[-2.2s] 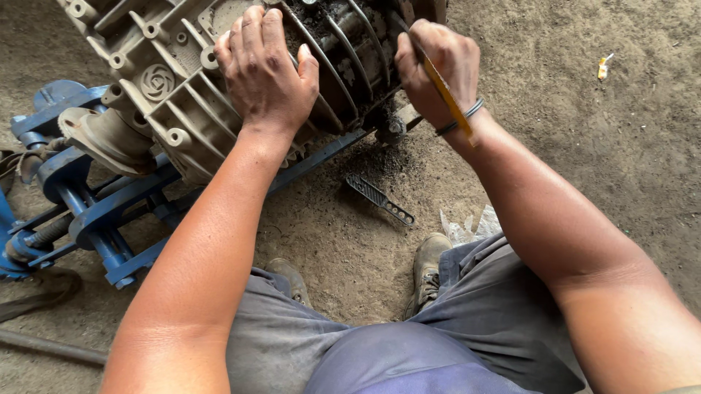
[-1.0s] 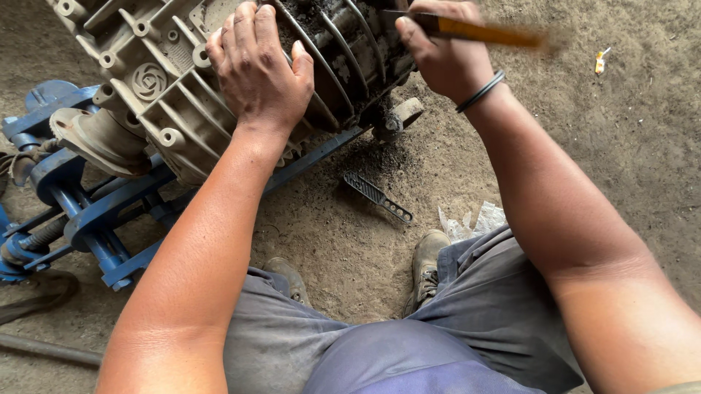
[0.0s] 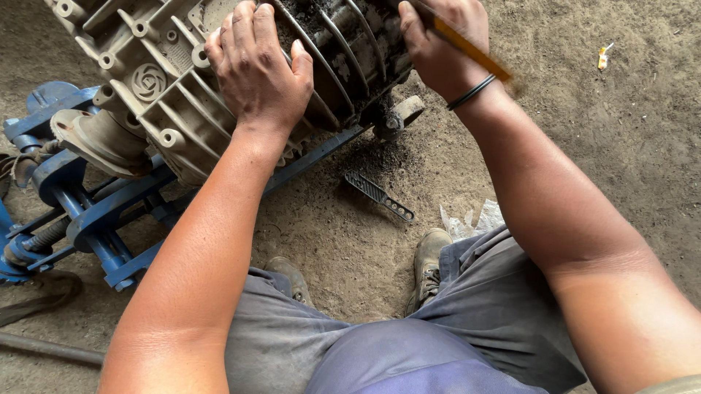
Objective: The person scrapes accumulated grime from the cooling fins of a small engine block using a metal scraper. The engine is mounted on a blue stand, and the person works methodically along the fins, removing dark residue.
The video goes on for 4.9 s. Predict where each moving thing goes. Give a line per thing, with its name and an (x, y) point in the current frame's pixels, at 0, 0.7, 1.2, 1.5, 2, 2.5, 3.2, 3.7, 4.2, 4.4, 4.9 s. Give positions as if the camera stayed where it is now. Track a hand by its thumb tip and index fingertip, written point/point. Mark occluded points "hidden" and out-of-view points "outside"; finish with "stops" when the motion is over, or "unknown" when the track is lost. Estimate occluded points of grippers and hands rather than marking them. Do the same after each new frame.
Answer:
yellow and black hacksaw blade scraper: (462, 44) (459, 14) outside outside outside hidden hidden outside (446, 7) outside (451, 1)
right hand: (407, 3)/(405, 15) outside/(405, 7) outside outside outside/(397, 0) outside/(379, 0) outside outside outside outside/(414, 4) (392, 0)/(419, 7)

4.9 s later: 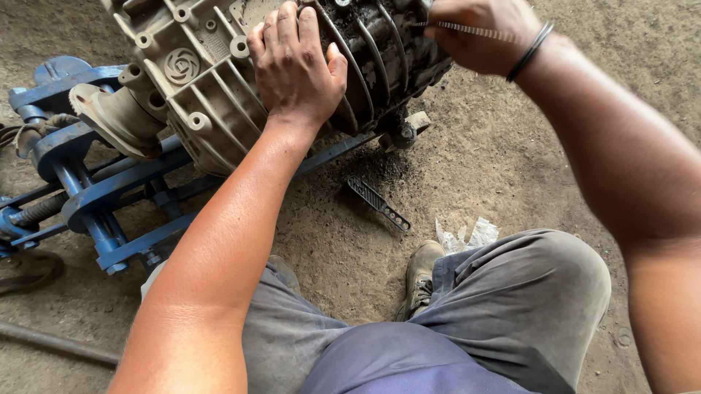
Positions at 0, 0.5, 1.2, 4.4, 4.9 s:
yellow and black hacksaw blade scraper: (478, 31) (524, 58) hidden hidden hidden
right hand: (424, 23)/(447, 33) (447, 35)/(448, 45) outside/(481, 11) unknown

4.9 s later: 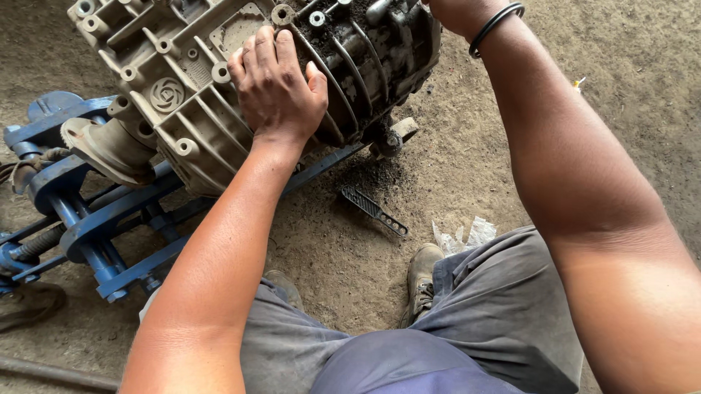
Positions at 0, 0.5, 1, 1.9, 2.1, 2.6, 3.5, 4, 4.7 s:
yellow and black hacksaw blade scraper: hidden hidden (506, 53) (491, 81) (490, 65) (494, 76) (506, 59) (480, 102) (477, 103)

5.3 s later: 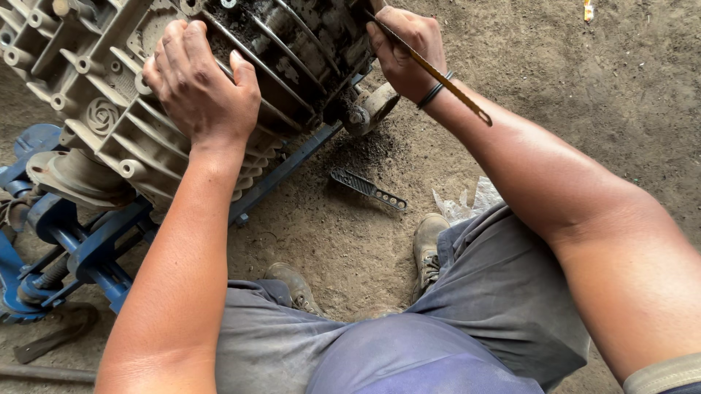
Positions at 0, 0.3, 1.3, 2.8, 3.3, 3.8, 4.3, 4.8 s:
yellow and black hacksaw blade scraper: (429, 69) (439, 60) (421, 73) (437, 66) (444, 63) (454, 37) (465, 10) (467, 12)
right hand: (372, 19)/(379, 39) (380, 9)/(382, 29) (375, 21)/(379, 37) (374, 29)/(382, 42) (380, 25)/(382, 35) (374, 27)/(386, 43) (387, 15)/(392, 29) (371, 31)/(378, 50)

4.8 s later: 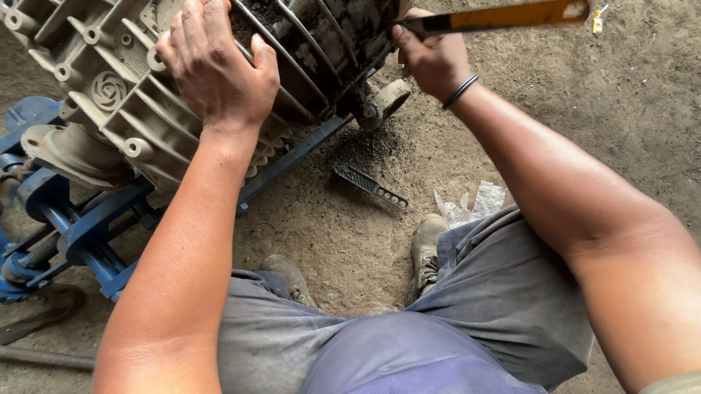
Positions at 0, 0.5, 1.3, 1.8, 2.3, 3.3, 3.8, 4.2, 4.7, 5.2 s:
yellow and black hacksaw blade scraper: (493, 17) (490, 4) (482, 13) (484, 8) (487, 8) outside outside outside outside outside

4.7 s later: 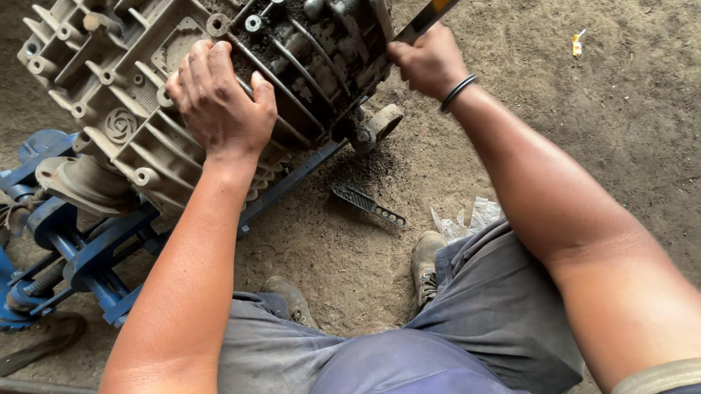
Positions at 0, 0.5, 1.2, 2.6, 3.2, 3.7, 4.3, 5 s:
yellow and black hacksaw blade scraper: (438, 5) (449, 10) (471, 18) (436, 83) (460, 63) (463, 73) (446, 86) (446, 98)
right hand: (389, 49)/(392, 68) (386, 50)/(391, 65) (386, 51)/(394, 70) (378, 50)/(386, 68) (375, 45)/(383, 63) (388, 41)/(394, 59) stops

